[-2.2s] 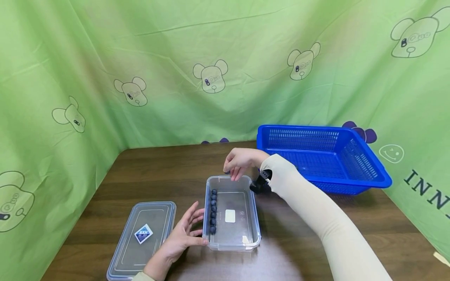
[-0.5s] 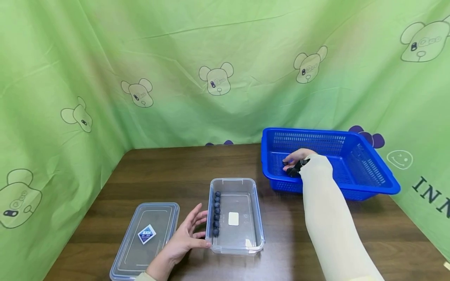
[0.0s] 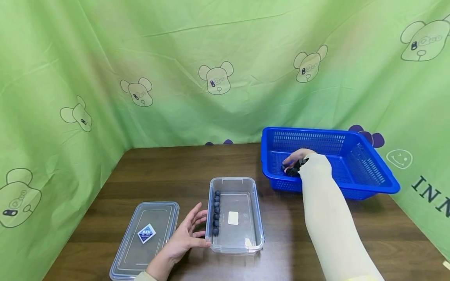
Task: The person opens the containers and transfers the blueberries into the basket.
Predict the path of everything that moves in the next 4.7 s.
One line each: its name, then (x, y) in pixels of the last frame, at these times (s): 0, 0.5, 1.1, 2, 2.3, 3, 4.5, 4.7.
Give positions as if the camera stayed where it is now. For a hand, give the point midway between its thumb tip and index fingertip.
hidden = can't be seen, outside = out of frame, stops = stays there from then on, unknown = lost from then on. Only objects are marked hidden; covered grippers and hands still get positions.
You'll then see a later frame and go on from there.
blueberry: (217, 198) (217, 198) (217, 198) (217, 198) (217, 198) (217, 198) (222, 191) (223, 186)
right hand: (295, 164) (289, 150) (260, 145) (235, 195) (232, 202) (228, 201) (232, 192) (233, 187)

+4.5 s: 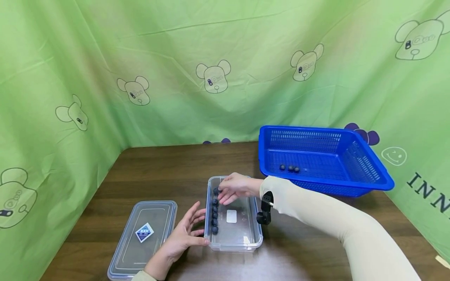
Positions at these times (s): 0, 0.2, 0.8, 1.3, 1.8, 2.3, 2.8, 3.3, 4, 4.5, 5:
blueberry: (220, 190) (221, 184) (233, 161) (262, 139) (293, 135) (296, 151) (294, 161) stops
right hand: (230, 190) (231, 185) (244, 162) (271, 140) (303, 134) (305, 152) (304, 162) (302, 160) (280, 137) (253, 157) (236, 188)

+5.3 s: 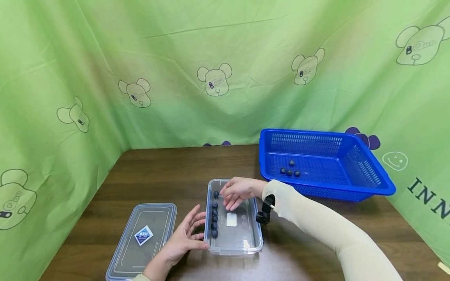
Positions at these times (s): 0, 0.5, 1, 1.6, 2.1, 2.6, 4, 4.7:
blueberry: (215, 206) (215, 206) (215, 206) (215, 205) (215, 202) (218, 191) (262, 142) (280, 145)
right hand: (233, 196) (231, 198) (227, 203) (225, 207) (226, 203) (229, 191) (275, 142) (292, 145)

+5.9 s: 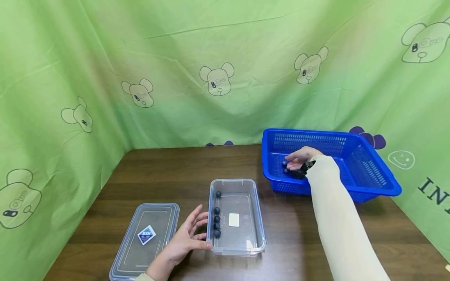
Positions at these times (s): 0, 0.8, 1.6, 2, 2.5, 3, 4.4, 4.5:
blueberry: (217, 210) (217, 210) (217, 210) (217, 210) (217, 210) (217, 212) (229, 176) (233, 172)
right hand: (297, 160) (271, 144) (241, 185) (231, 201) (228, 207) (228, 212) (241, 176) (245, 171)

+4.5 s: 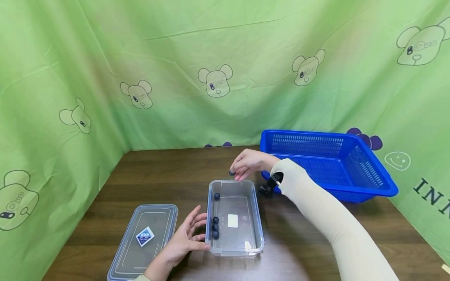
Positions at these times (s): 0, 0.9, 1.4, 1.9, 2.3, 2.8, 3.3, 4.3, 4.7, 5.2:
blueberry: (231, 173) (274, 145) (292, 149) (295, 160) (294, 166) (290, 168) stops
right hand: (243, 172) (287, 145) (304, 148) (305, 160) (306, 166) (302, 161) (287, 147) (240, 186) (230, 207) (227, 219)

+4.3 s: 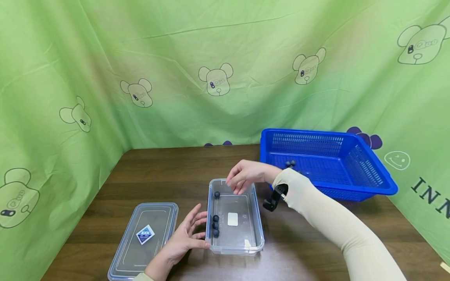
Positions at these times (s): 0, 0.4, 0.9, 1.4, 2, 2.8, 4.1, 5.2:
blueberry: (216, 218) (216, 218) (216, 218) (216, 219) (216, 200) (243, 165) (291, 153) (295, 165)
right hand: (240, 185) (230, 206) (227, 217) (227, 219) (227, 202) (254, 166) (301, 154) (306, 163)

